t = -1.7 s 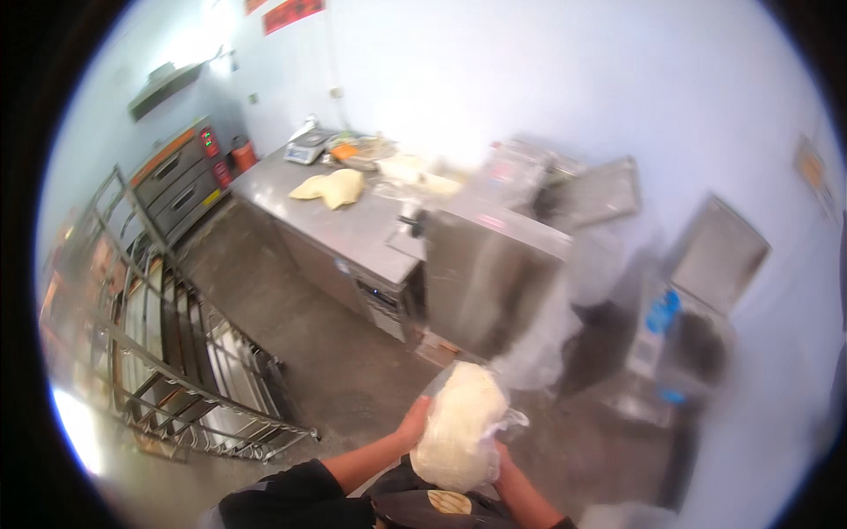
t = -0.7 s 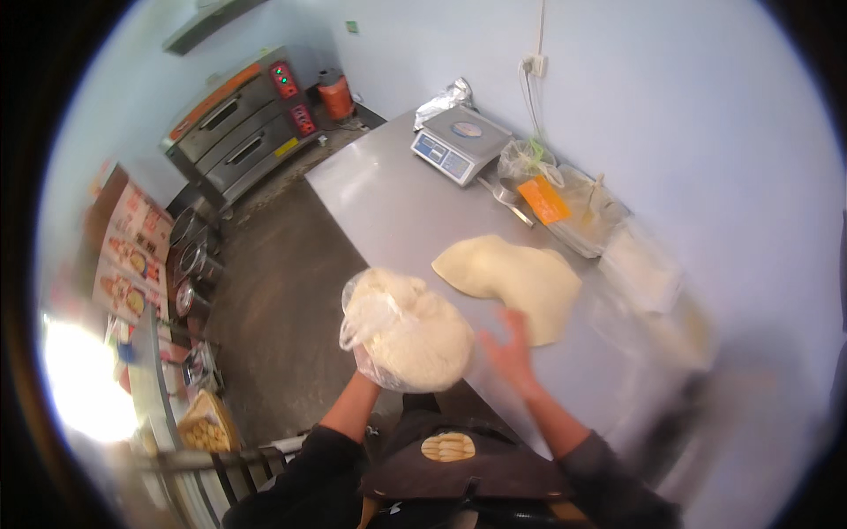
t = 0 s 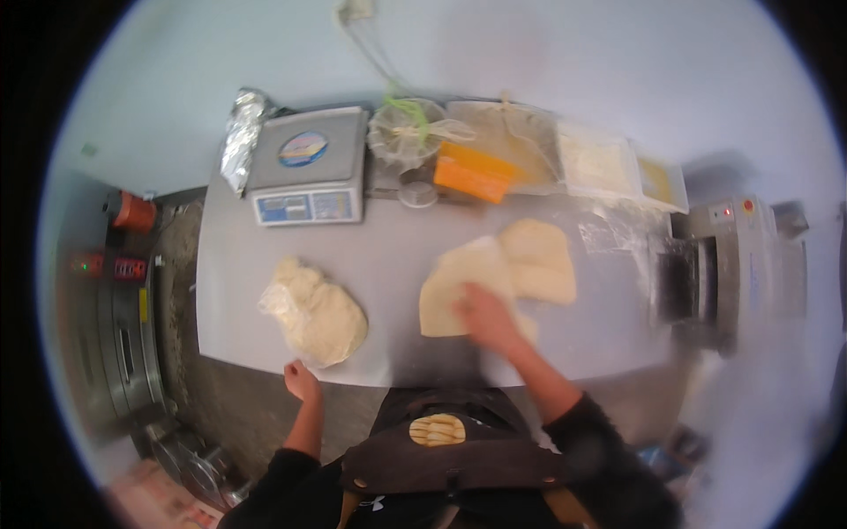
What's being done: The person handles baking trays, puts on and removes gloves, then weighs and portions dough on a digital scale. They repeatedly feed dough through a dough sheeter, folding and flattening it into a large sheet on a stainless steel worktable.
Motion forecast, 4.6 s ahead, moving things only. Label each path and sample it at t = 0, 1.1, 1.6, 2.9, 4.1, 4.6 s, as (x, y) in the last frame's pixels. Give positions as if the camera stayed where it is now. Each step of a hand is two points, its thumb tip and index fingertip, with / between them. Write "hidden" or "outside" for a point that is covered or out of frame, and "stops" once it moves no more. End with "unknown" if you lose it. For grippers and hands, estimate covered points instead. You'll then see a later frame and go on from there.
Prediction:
round lump of dough: (319, 315) (319, 315) (319, 315) (311, 307) (296, 144) (276, 140)
clear plastic bag: (304, 309) (304, 309) (304, 309) (303, 308) (286, 142) (282, 134)
thick folded slab of dough: (539, 261) (531, 256) (245, 135) (140, 152) stops
flat sheet of dough: (463, 291) (417, 320) stops
left hand: (300, 358)/(303, 361) (513, 275)/(507, 261) (266, 137)/(272, 135) (287, 302)/(290, 298) (198, 188)/(206, 194) (264, 150)/(255, 140)
right hand: (466, 308)/(477, 285) (547, 282)/(566, 276) (350, 114)/(379, 101) (323, 296)/(341, 297) (332, 107)/(341, 99) (297, 158)/(301, 147)

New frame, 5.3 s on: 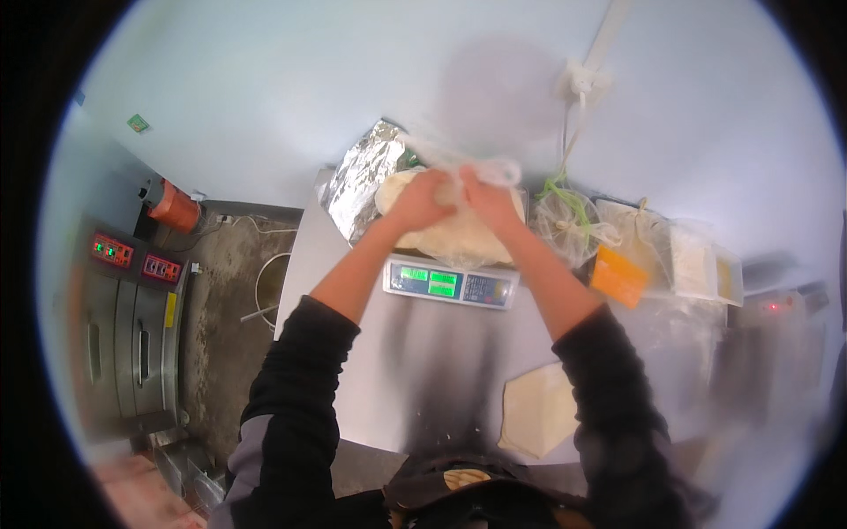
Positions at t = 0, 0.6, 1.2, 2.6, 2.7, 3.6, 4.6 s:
round lump of dough: (457, 225) (457, 225) (440, 216) (450, 220) (453, 222) (484, 209) (469, 231)
clear plastic bag: (463, 192) (445, 177) (435, 189) (478, 200) (487, 202) (450, 205) (507, 227)
left hand: (441, 194)/(444, 166) (409, 154)/(410, 147) (371, 152)/(364, 160) (391, 191)/(398, 188) (403, 184)/(410, 182) (374, 193)/(372, 193) (476, 213)/(462, 163)
right hand: (469, 166)/(468, 184) (486, 188)/(498, 184) (448, 181)/(442, 169) (403, 204)/(406, 169) (406, 197)/(414, 161) (503, 160)/(506, 150) (485, 175)/(487, 162)

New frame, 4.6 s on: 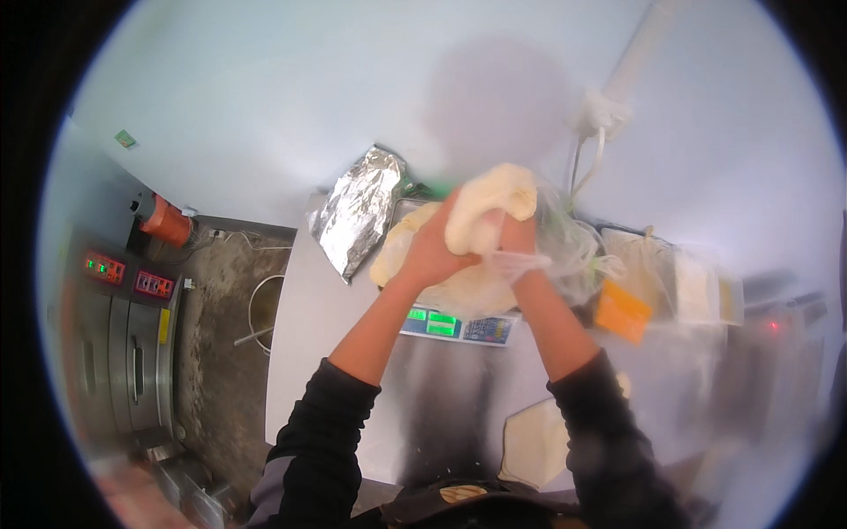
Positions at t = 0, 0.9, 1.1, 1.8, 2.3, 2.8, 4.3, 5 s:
round lump of dough: (470, 271) (466, 283) (459, 291) (467, 255) (467, 255) (471, 258) (456, 429) (456, 429)
clear plastic bag: (510, 264) (555, 267) (555, 267) (471, 218) (471, 218) (473, 225) (439, 431) (439, 431)
small ragged piece of dough: (490, 205) (509, 229) (500, 246) (546, 405) (551, 406) (551, 406) (564, 402) (532, 438)
small oval piece of dough: hidden hidden (619, 401) (619, 401) (619, 401) hidden (634, 398) (605, 424)
left hand: (478, 254)/(463, 198) (480, 249)/(475, 205) (479, 224)/(465, 199) (422, 223)/(408, 190) (396, 239)/(390, 214) (442, 259)/(439, 243) (549, 412)/(539, 370) (519, 443)/(497, 421)
right hand: (487, 210)/(489, 194) (524, 217)/(509, 195) (500, 242)/(480, 216) (530, 419)/(546, 396) (539, 359)/(552, 337) (458, 159)/(464, 167) (603, 390)/(611, 379) (571, 428)/(572, 403)

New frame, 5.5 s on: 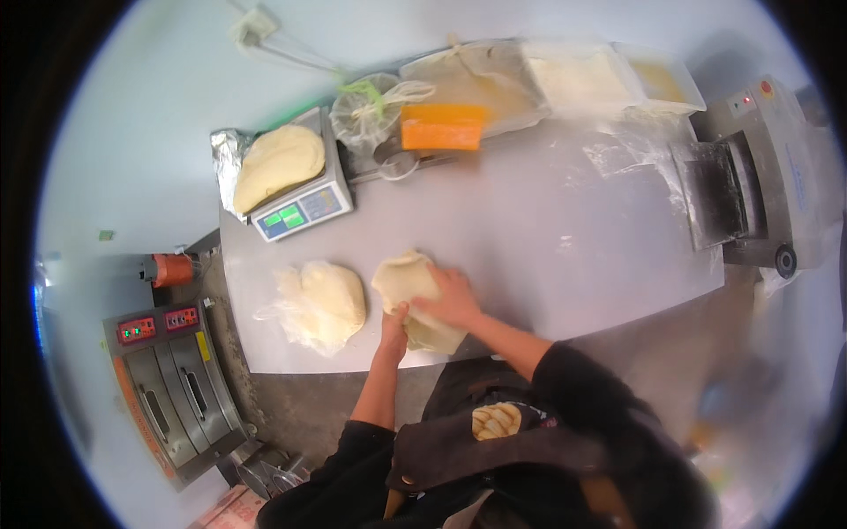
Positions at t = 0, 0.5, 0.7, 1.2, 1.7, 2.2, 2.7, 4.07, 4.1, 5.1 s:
flat sheet of dough: (421, 302) (624, 285) (680, 276) (769, 279) (793, 307) (806, 302) (804, 330) (807, 326) (804, 323) (775, 300)
clear plastic bag: hidden (789, 267) (789, 267) (789, 267) (805, 240) (827, 268) (833, 315) (816, 337) (815, 334) (775, 299)
left hand: (400, 304)/(400, 294) (604, 268)/(619, 253) (706, 255)/(713, 251) (800, 260)/(802, 268) (823, 289)/(824, 285) (836, 296)/(836, 294) (831, 328)/(830, 328) (827, 327)/(825, 329) (824, 325)/(822, 327) (772, 335)/(768, 337)
right hand: (417, 304)/(434, 265) (690, 345)/(691, 318) (777, 318)/(775, 313) (812, 248)/(815, 246) (831, 214)/(828, 213) (841, 284)/(842, 281) unknown

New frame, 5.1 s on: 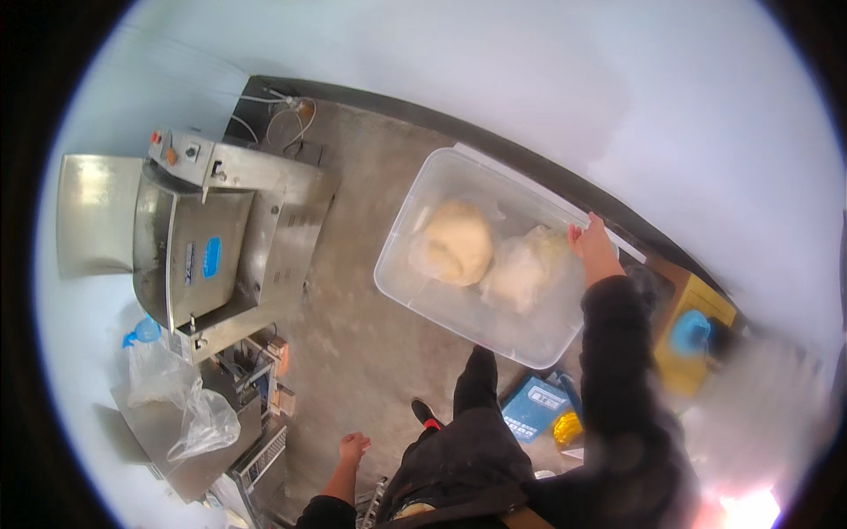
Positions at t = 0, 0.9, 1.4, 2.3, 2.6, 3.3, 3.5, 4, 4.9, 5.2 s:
round lump of dough: (234, 519) (234, 519) (234, 519) (234, 519) (234, 519) (236, 506) (237, 508) (243, 500) (229, 504) (226, 501)
clear plastic bag: (233, 520) (233, 520) (233, 520) (233, 520) (233, 520) (232, 505) (236, 509) (242, 502) (223, 502) (200, 518)
translucent plastic bin lid: (549, 201) (486, 275) hidden hidden hidden hidden hidden hidden hidden hidden
left hand: (361, 429)/(364, 432) (379, 465)/(383, 462) (370, 510)/(374, 507) (323, 524)/(325, 522) outside (231, 511)/(230, 507) (240, 515)/(242, 512) (235, 504)/(237, 499) (212, 504)/(214, 503) (194, 523)/(195, 523)
right hand: (590, 208)/(581, 216) (523, 319)/(514, 319) (398, 425)/(403, 416) (249, 507)/(249, 504) (234, 516)/(230, 512) (218, 518)/(217, 517) (230, 516)/(230, 514) (233, 505)/(233, 496) (215, 500)/(214, 497) (194, 518)/(192, 516)

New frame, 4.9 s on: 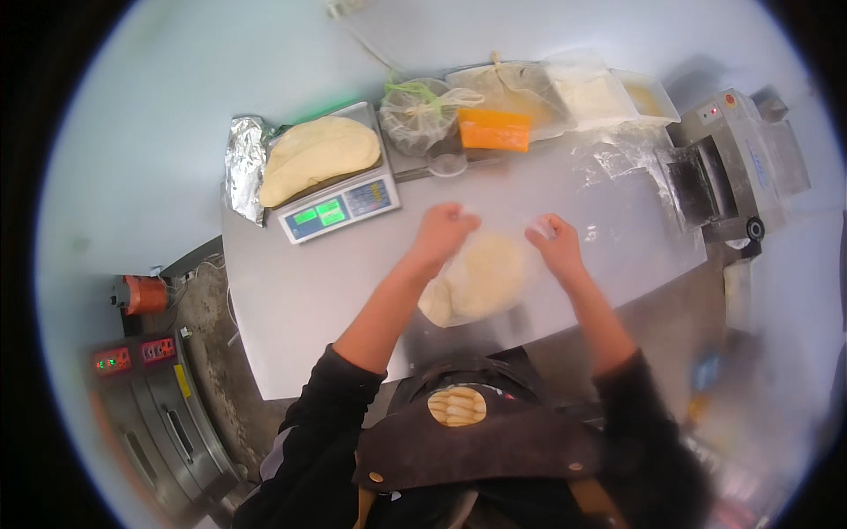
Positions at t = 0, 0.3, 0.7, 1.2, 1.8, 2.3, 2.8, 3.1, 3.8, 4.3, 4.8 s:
round lump of dough: (476, 278) (507, 263) stops
clear plastic bag: (492, 258) (597, 200) (637, 190) (709, 294) (762, 303) (774, 267) (770, 250) (765, 251) (752, 250) (747, 237) hidden
left hand: (469, 227)/(462, 231) (524, 158)/(508, 161) (493, 197)/(488, 180) (664, 316)/(662, 294) (759, 296)/(757, 300) (771, 255)/(770, 258) (764, 244)/(764, 243) (758, 243)/(756, 242) (731, 286)/(725, 275) (627, 360)/(616, 362) (524, 315)/(499, 333)
right hand: (530, 232)/(533, 227) (647, 185)/(643, 174) (710, 175)/(712, 168) (752, 310)/(752, 306) (781, 281)/(777, 282) (776, 205)/(773, 207) (774, 203)/(771, 204) (774, 211)/(771, 208) (763, 209)/(763, 206) (754, 233)/(759, 229) (609, 239)/(606, 230)

